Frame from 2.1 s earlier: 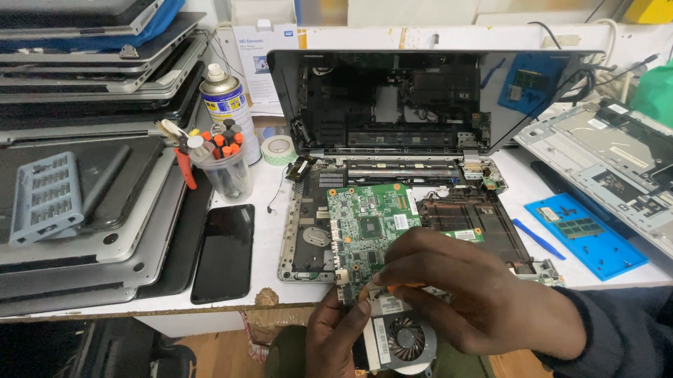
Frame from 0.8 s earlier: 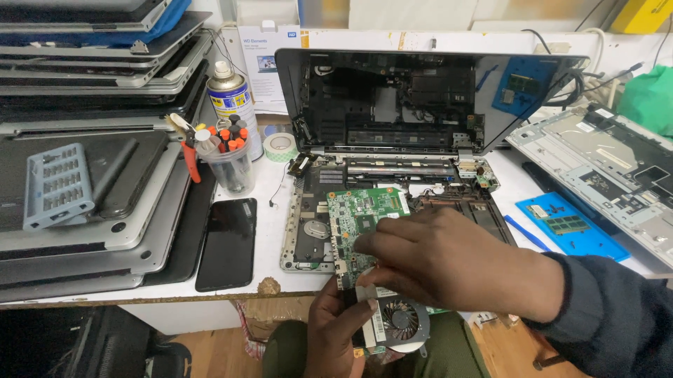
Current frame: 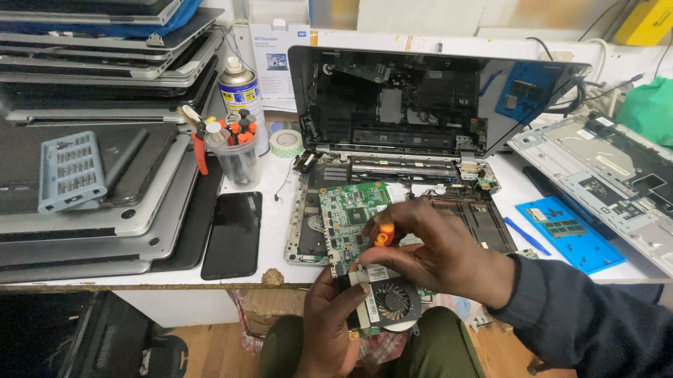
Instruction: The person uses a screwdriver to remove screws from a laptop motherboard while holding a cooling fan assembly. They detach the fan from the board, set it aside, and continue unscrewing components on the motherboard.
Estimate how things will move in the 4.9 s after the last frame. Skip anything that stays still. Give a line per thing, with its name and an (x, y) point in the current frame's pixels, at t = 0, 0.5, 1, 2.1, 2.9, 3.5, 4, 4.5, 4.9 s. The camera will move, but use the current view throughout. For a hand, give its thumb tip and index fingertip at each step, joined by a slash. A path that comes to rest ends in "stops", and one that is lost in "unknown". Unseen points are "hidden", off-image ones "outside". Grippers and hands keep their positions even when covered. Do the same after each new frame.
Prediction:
red and orange screwdriver: (384, 237) (370, 237) (385, 239) (388, 250) (380, 240) (383, 240) (404, 222) (475, 200) (447, 201)
green motherboard with cooling fan: (360, 242) (355, 244) (362, 242) (364, 241) (358, 243) (358, 243) (377, 246) (404, 248) (403, 246)
left hand: (364, 281)/(362, 255) (370, 283)/(366, 252) (370, 282)/(366, 254) (371, 285)/(366, 256) (373, 287)/(367, 257) stops
right hand: (372, 267)/(379, 226) (382, 250)/(366, 221) (377, 263)/(387, 234) (379, 273)/(402, 250) (390, 256)/(394, 238) (379, 270)/(394, 233) (401, 238)/(413, 208) (475, 203)/(484, 175) (447, 212)/(454, 180)

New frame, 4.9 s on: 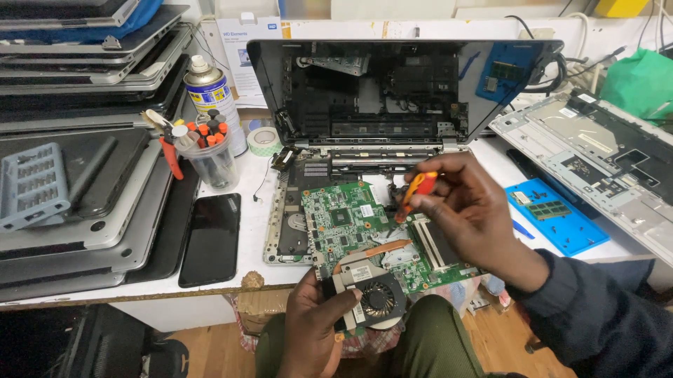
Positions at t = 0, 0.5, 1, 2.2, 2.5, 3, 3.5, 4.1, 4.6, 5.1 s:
red and orange screwdriver: (415, 194) (425, 173) (422, 228) (420, 225) (421, 226) (395, 197) (377, 206) (382, 200) (372, 194) (378, 199)
left hand: (356, 286)/(344, 261) (357, 289)/(347, 258) (356, 289)/(345, 258) (354, 289)/(346, 260) (353, 289)/(345, 259) (354, 286)/(343, 257) (353, 286)/(344, 258) (354, 285)/(347, 260) (316, 271)/(322, 283) (377, 230)/(366, 186)
right hand: (416, 205)/(421, 172) (426, 170)/(402, 174) (406, 270)/(389, 225) (407, 268)/(392, 231) (408, 270)/(382, 225) (395, 183)/(388, 181) (373, 197)/(367, 198) (366, 221)/(379, 193) (366, 214)/(370, 173) (377, 203)/(379, 188)

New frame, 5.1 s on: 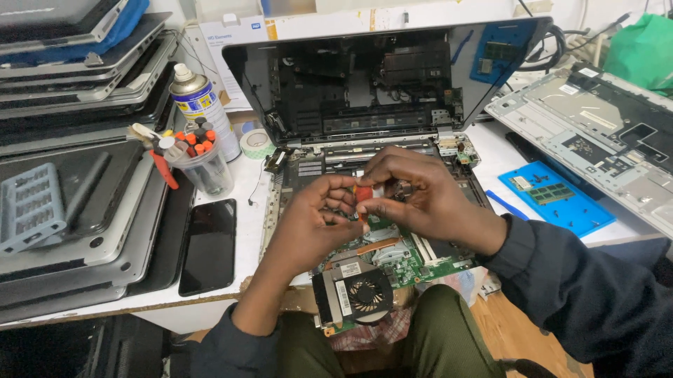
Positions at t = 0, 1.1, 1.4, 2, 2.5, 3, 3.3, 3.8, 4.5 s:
red and orange screwdriver: (363, 198) (357, 207) (361, 205) (365, 204) (367, 208) (366, 204) (366, 201) (427, 204) (430, 206)
left hand: (367, 229)/(355, 184) (360, 226)/(357, 175) (365, 228)/(353, 164) (372, 226)/(355, 162) (299, 308)/(340, 258) (313, 300)/(343, 255) (315, 291)/(345, 256) (338, 306)/(346, 256) (339, 308)/(345, 255)
right hand: (362, 203)/(363, 187) (361, 197)/(357, 198) (363, 200)/(363, 198) (369, 198)/(367, 199) (366, 213)/(372, 205) (357, 223)/(373, 194) (364, 215)/(371, 192) (424, 214)/(430, 185) (428, 215)/(435, 185)

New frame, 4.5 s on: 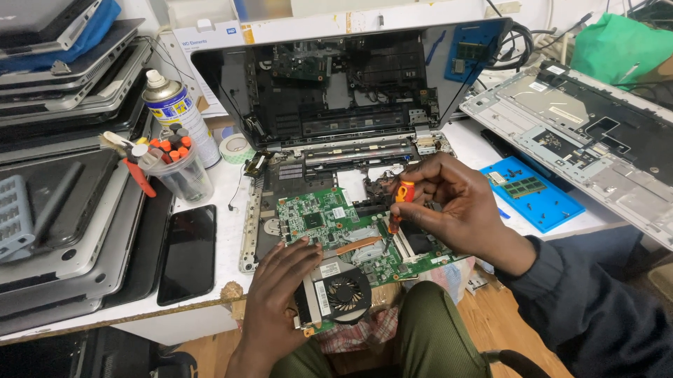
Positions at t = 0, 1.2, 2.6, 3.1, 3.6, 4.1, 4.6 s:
red and orange screwdriver: (401, 203) (395, 217) (389, 215) (391, 212) (395, 211) (398, 215) (389, 216)
left hand: (318, 308)/(321, 255) (310, 307)/(322, 255) (311, 304)/(322, 256) (300, 310)/(320, 253) (317, 305)/(320, 253) (317, 306)/(320, 254) (298, 329)/(272, 268)
right hand: (399, 212)/(404, 182) (388, 242)/(406, 207) (395, 220)/(393, 204) (406, 206)/(397, 201) (387, 234)/(402, 205) (388, 232)/(406, 207) (396, 220)/(391, 200)

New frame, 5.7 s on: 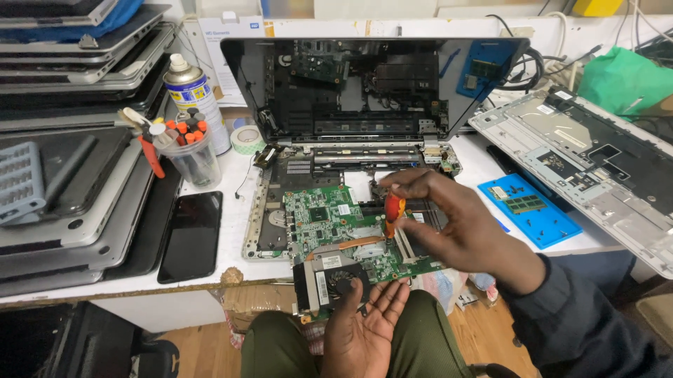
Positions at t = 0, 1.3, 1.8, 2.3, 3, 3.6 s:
red and orange screwdriver: (393, 211) (360, 189) (352, 186) (345, 195) stops
green motherboard with cooling fan: (356, 237) (346, 239) stops
left hand: (351, 280)/(361, 285) (358, 288)/(376, 284) (353, 289)/(371, 291) (354, 285)/(370, 297) (355, 290)/(362, 326) (420, 342)/(442, 352)
right hand: (399, 226)/(400, 199) (359, 200)/(365, 170) (349, 196)/(355, 169) (342, 209)/(350, 189) (343, 207)/(345, 177) (346, 202)/(347, 179)

